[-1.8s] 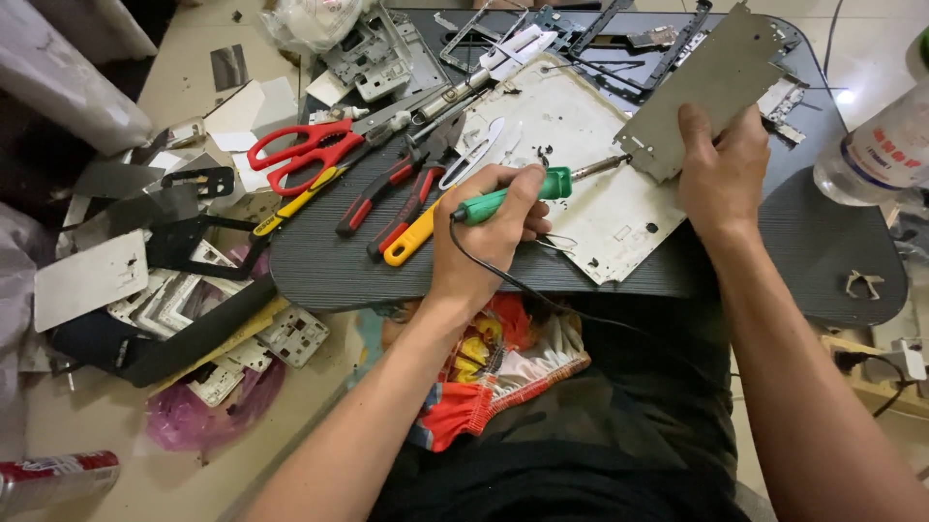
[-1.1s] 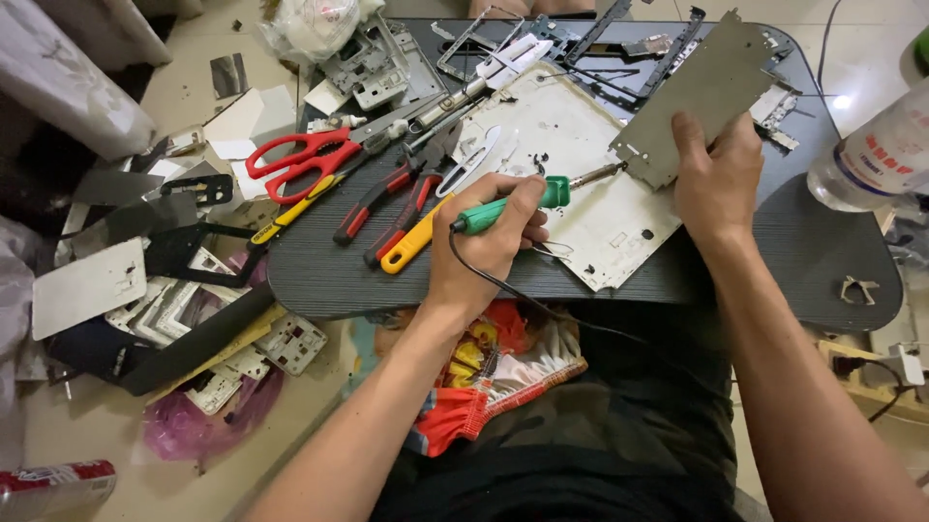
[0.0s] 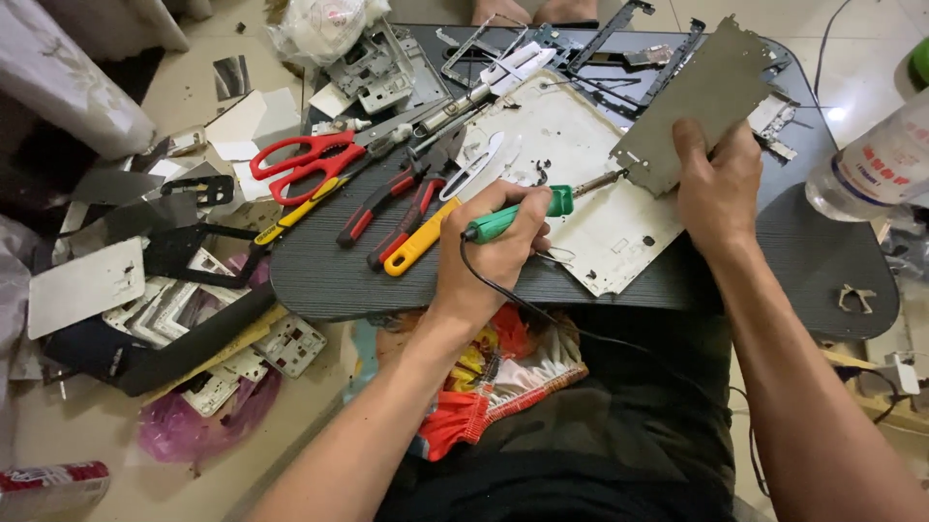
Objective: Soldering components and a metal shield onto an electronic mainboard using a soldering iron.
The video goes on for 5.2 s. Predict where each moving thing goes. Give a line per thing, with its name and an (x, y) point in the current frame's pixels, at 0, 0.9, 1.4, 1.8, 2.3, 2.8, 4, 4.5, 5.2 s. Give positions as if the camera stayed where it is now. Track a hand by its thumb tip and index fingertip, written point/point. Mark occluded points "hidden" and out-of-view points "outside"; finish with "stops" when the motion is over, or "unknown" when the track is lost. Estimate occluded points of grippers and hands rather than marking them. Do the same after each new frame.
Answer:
green-handled soldering iron: (556, 200) (575, 204) (577, 206) (578, 198) (578, 223) (566, 202) (593, 214) (580, 214) (577, 206)
left hand: (544, 198)/(548, 214) (579, 207)/(574, 217) (588, 224)/(586, 221) (574, 193)/(573, 215) (591, 252)/(590, 232) (564, 202)/(566, 208) (606, 236)/(606, 227) (595, 241)/(595, 225) (584, 226)/(582, 217)
right hand: (684, 123)/(692, 115) (685, 122)/(696, 139) (686, 121)/(692, 118) (688, 120)/(692, 110) (686, 120)/(693, 115) (686, 120)/(694, 111) (688, 118)/(691, 109) (690, 116)/(697, 110) (686, 119)/(697, 115)

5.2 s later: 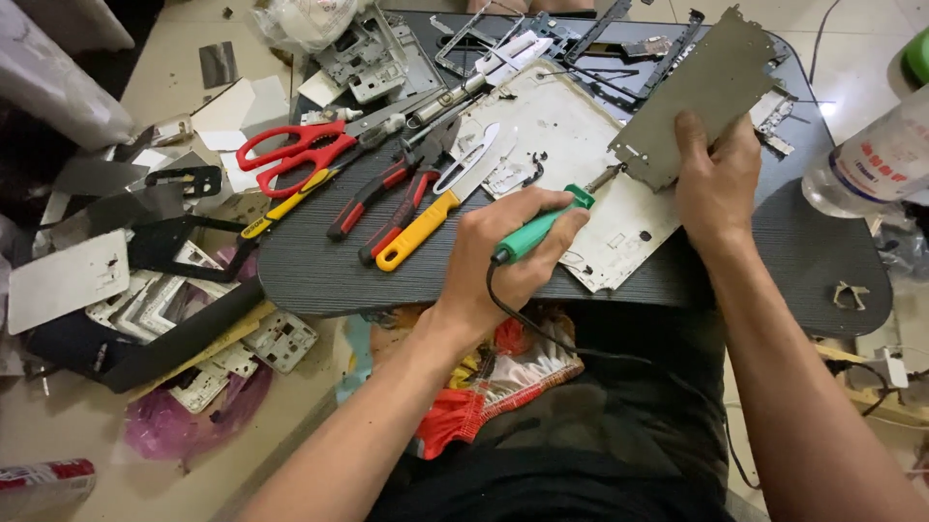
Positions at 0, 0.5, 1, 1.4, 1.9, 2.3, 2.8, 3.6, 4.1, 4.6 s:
gray rectangular metal shield plate: (695, 97) (692, 97) (691, 94) (687, 95) (689, 93) (689, 96) (692, 97) (685, 101) (704, 107) (671, 132)
left hand: (582, 222)/(580, 212) (579, 214)/(580, 214) (577, 200)/(583, 207) (587, 216)/(589, 218) (547, 176)/(566, 200) (546, 180)/(566, 197) (547, 190)/(561, 210) (565, 200)/(577, 207) (549, 202)/(558, 202) (571, 231)/(570, 207)
right hand: (685, 113)/(696, 108) (683, 113)/(693, 101) (682, 113)/(691, 97) (679, 118)/(685, 106) (679, 116)/(685, 106) (681, 115)/(691, 90) (682, 113)/(690, 111) (677, 119)/(686, 103) (685, 111)/(717, 120) (662, 127)/(734, 104)

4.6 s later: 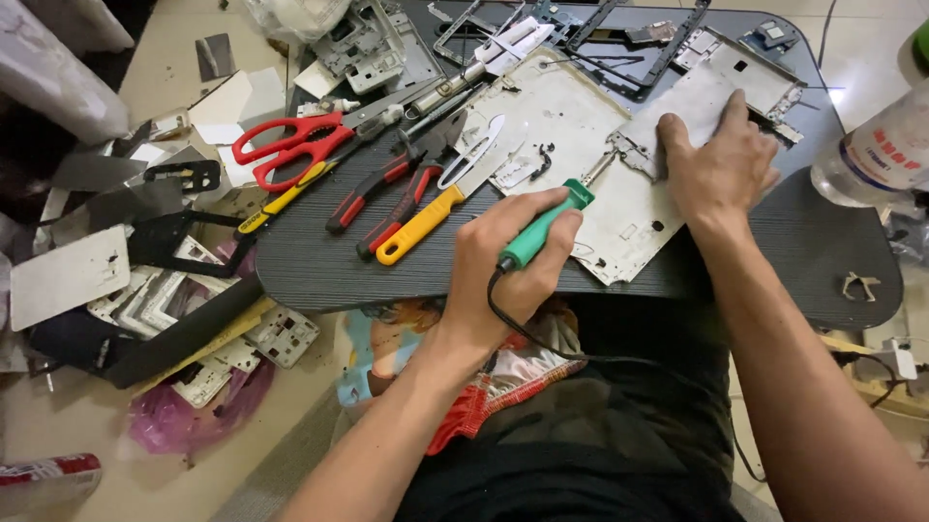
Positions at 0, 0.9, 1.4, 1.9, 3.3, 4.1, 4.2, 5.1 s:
gray rectangular metal shield plate: (676, 120) (669, 119) (666, 119) (666, 119) (658, 114) stops
left hand: (573, 223)/(572, 198) (577, 245)/(580, 217) (574, 243)/(577, 216) (568, 237)/(566, 207) (573, 229)/(573, 214) (564, 219)/(558, 206) (569, 225)/(564, 210) (567, 232)/(570, 223)
right hand: (667, 115)/(741, 91) (659, 111)/(721, 93) (661, 110)/(724, 92) (661, 110)/(723, 93) (653, 155)/(678, 116) stops

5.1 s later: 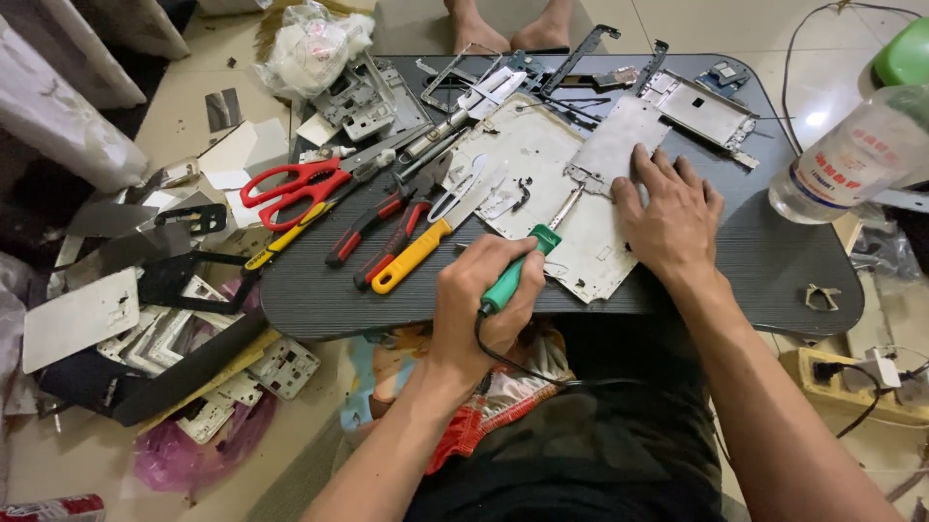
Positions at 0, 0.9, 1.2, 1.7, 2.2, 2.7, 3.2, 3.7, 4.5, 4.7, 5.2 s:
green-handled soldering iron: (543, 241) (541, 244) (542, 244) (541, 245) (540, 244) (528, 237) (536, 240) (538, 243) (523, 233) stops
left hand: (539, 256)/(543, 248) (539, 260)/(542, 251) (541, 262)/(541, 255) (538, 261)/(542, 252) (539, 264)/(540, 254) (528, 252)/(527, 242) (541, 260)/(538, 245) (536, 259)/(537, 252) (508, 230)/(518, 238) stops

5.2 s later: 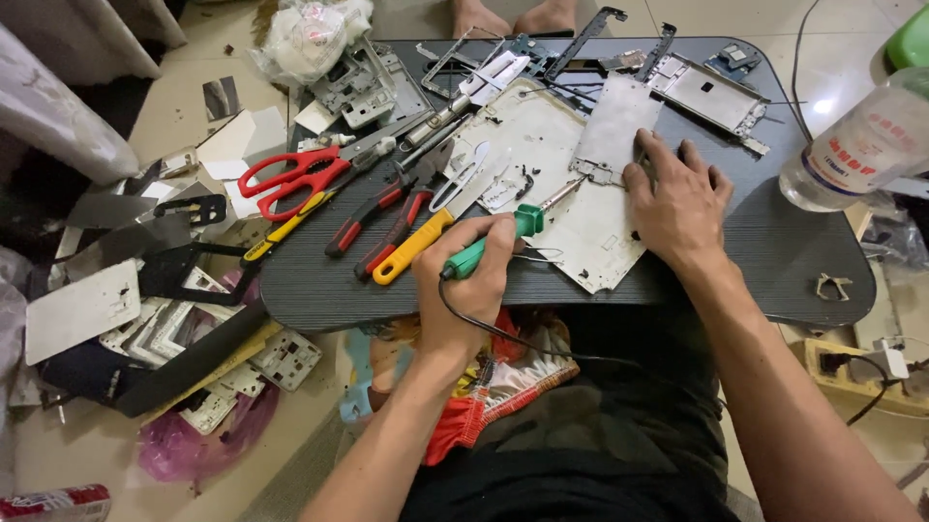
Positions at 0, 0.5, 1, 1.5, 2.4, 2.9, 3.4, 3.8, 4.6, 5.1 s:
left hand: (509, 216)/(520, 221) (505, 216)/(516, 222) (510, 215)/(521, 221) (507, 219)/(521, 223) (508, 221)/(521, 232) (520, 218)/(527, 236) (534, 219)/(534, 224) (538, 232)/(517, 216) (530, 227)/(522, 219) (521, 223)/(511, 221)

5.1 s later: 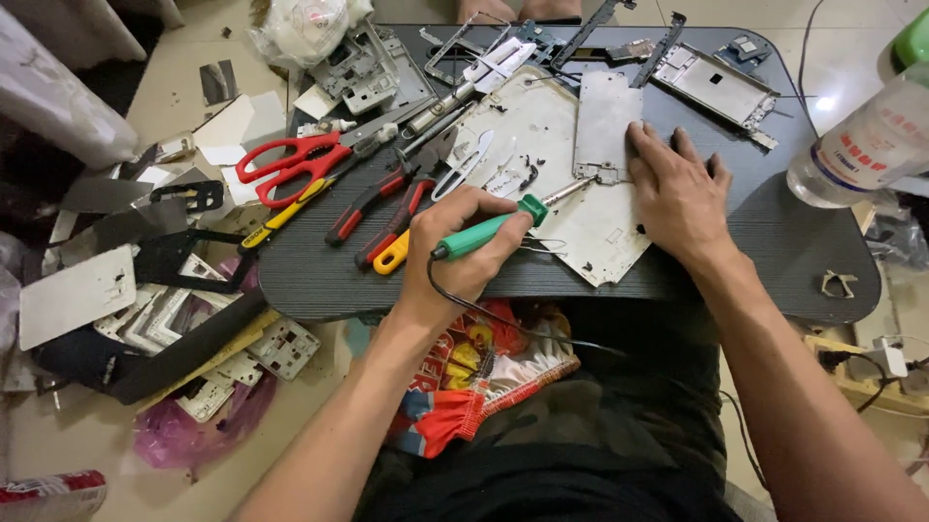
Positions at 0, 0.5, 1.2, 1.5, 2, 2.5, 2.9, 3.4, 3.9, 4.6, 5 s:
green-handled soldering iron: (530, 212) (528, 215) (528, 218) (532, 213) (543, 202) (540, 201) (538, 203) (535, 211) (538, 215) (543, 216) (562, 221)
left hand: (527, 216)/(516, 213) (530, 222)/(517, 216) (529, 222)/(518, 221) (533, 216)/(521, 217) (539, 198)/(535, 212) (532, 199)/(531, 210) (528, 200)/(528, 211) (538, 207)/(526, 215) (543, 215)/(529, 219) (541, 212)/(536, 231) (573, 226)/(561, 243)

